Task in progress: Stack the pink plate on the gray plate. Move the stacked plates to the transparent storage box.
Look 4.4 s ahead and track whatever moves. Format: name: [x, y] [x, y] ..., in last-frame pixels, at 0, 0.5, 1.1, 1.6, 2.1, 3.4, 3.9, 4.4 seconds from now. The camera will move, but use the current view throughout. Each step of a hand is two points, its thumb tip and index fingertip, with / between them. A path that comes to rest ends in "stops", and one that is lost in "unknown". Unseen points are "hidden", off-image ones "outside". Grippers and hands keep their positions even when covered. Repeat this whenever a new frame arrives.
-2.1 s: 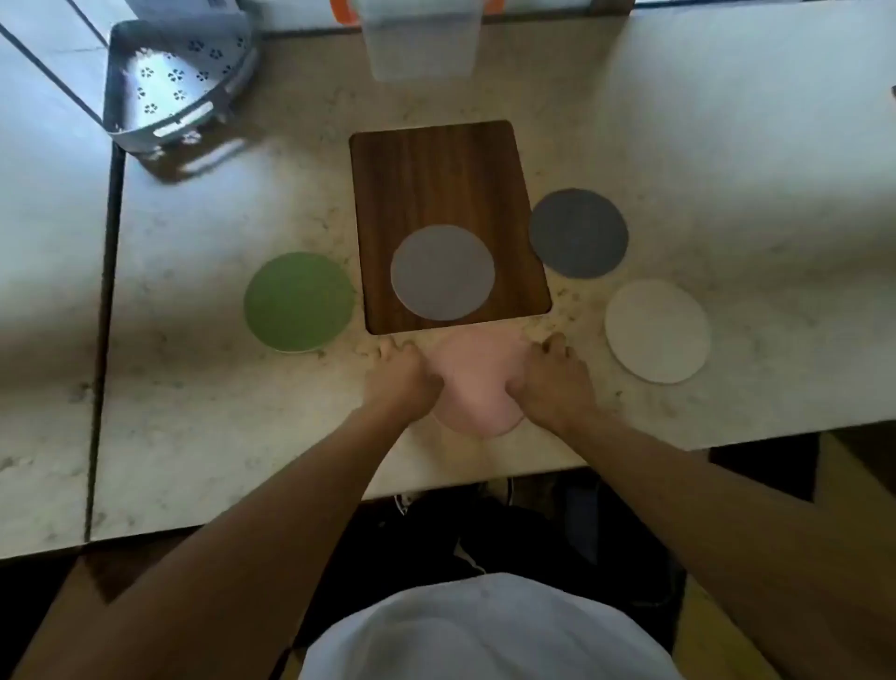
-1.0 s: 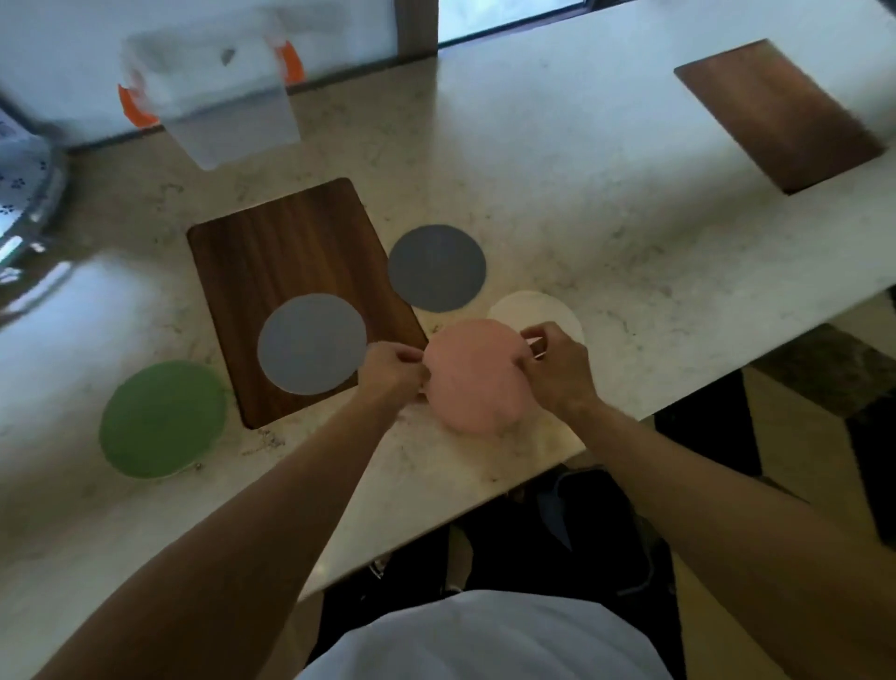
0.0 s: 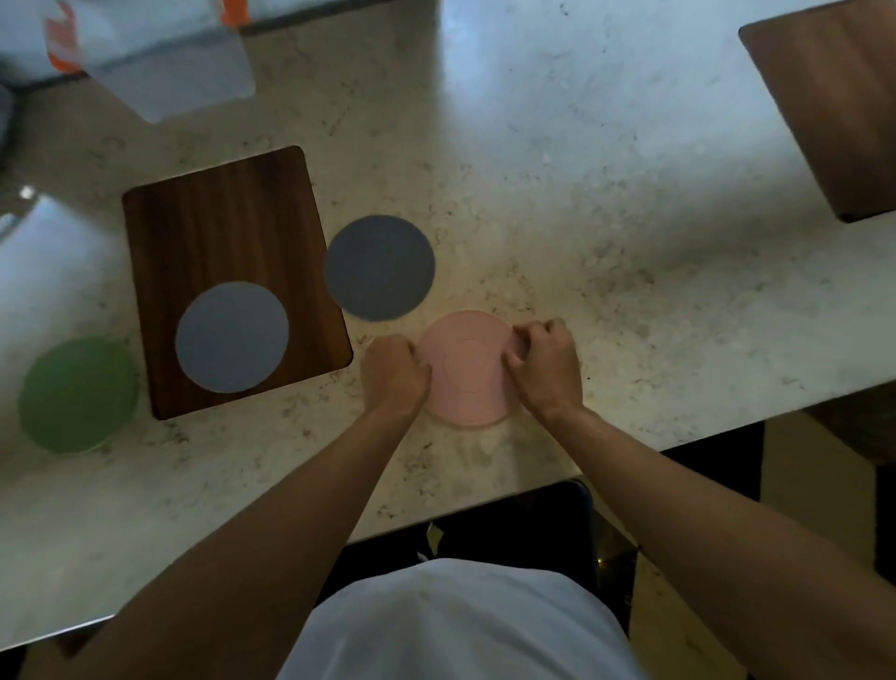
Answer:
pink round plate: [469, 369] [455, 355] [377, 268] [379, 269] [347, 281] [223, 337] [224, 338] [186, 337]
left hand: [418, 364]/[417, 363] [412, 349]/[401, 333] [328, 272]/[317, 257] [329, 274]/[330, 270] [298, 287]/[287, 272] [173, 351]/[173, 349] [184, 352]/[176, 343] [121, 352]/[125, 354]
right hand: [505, 350]/[517, 333] [492, 329]/[501, 312] [413, 239]/[413, 229] [417, 245]/[421, 240] [384, 250]/[380, 254] [253, 309]/[268, 285] [251, 306]/[250, 290] [216, 311]/[216, 289]

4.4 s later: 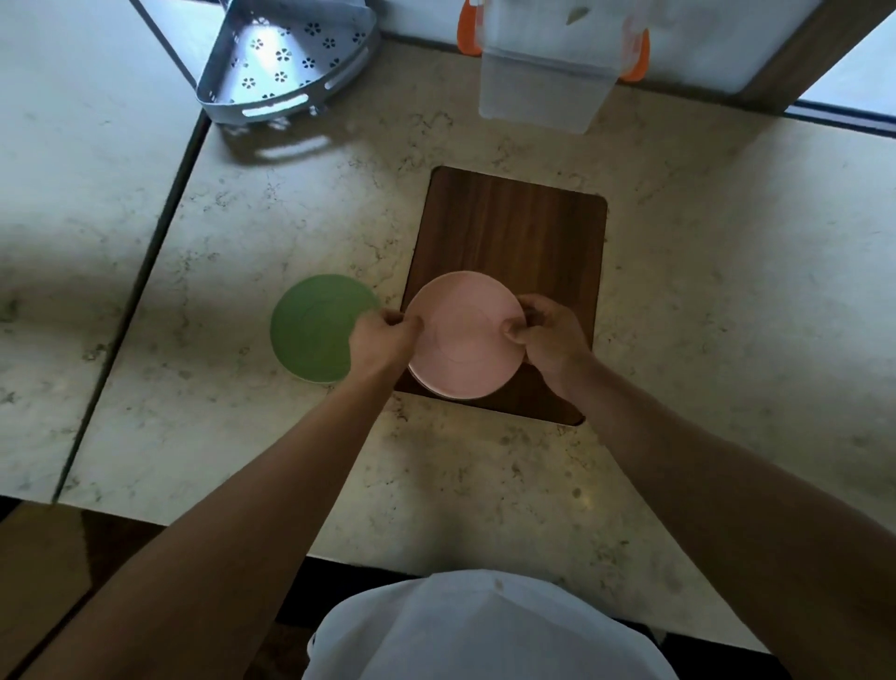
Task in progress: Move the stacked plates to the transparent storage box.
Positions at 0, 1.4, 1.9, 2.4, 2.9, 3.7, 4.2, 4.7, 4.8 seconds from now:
pink round plate: [465, 334] [321, 328] [332, 332] [413, 341] [483, 325] [589, 88] outside outside outside
green round plate: [325, 327] hidden hidden hidden hidden hidden outside outside outside
left hand: [411, 321]/[412, 324] [264, 327]/[271, 332] [297, 325]/[281, 318] [372, 325]/[370, 313] [442, 288]/[443, 288] [525, 76]/[526, 73] outside outside outside
right hand: [500, 323]/[502, 301] [360, 313]/[364, 296] [377, 317]/[387, 294] [460, 326]/[449, 320] [517, 324]/[533, 302] [638, 78]/[634, 76] outside outside [608, 3]/outside

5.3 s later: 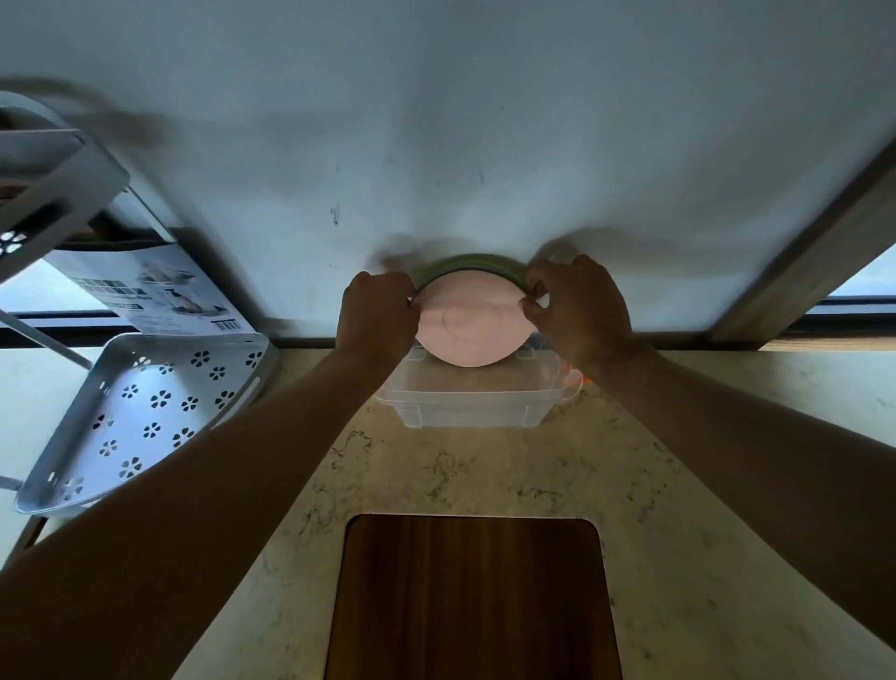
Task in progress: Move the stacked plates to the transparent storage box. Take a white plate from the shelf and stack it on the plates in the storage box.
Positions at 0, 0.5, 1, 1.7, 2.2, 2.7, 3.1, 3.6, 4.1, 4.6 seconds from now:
pale plate with tab and 'Exquisite' lettering: outside outside outside outside outside outside [191, 329] [562, 586] [493, 515] [463, 377]
left hand: [412, 301]/[411, 298] [416, 297]/[408, 285] [294, 351]/[273, 316] outside outside outside unknown
right hand: [527, 295]/[532, 285] [526, 300]/[539, 274] [396, 375]/[413, 305] outside outside outside unknown

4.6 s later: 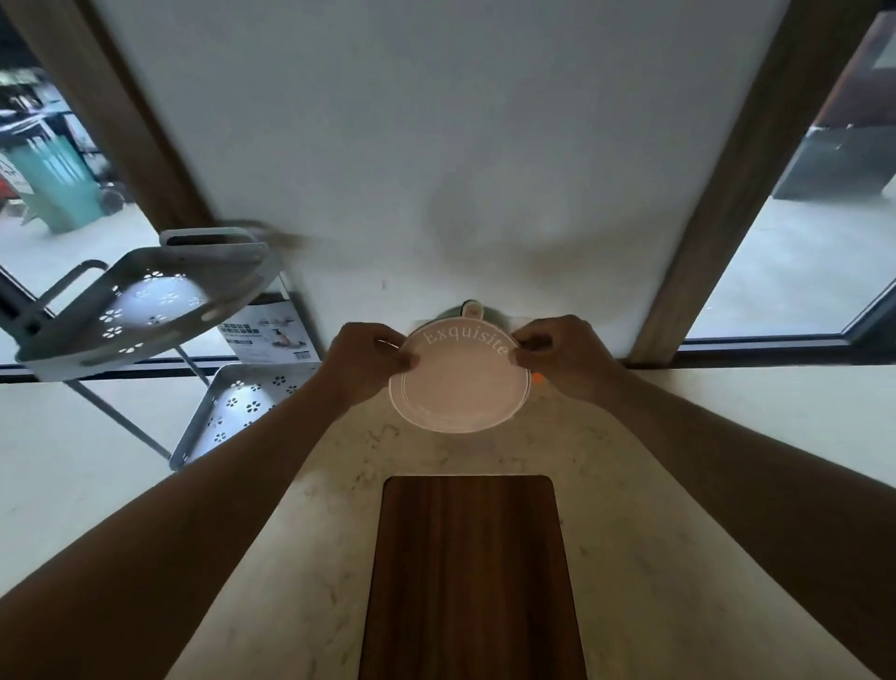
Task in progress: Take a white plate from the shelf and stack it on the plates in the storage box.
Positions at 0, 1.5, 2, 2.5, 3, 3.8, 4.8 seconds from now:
pale plate with tab and 'Exquisite' lettering: [459, 374] [465, 341] [467, 347] stops
left hand: [416, 362]/[409, 355] [427, 327]/[429, 325] [428, 328]/[431, 329] [425, 329]/[427, 326] [427, 334]/[432, 321] [436, 337]/[433, 327] [433, 332]/[435, 320]
right hand: [512, 355]/[507, 347] [498, 325]/[497, 319] [499, 328]/[498, 324] [500, 328]/[500, 320] [499, 329]/[498, 318] [499, 336]/[499, 325] [488, 339]/[491, 329]

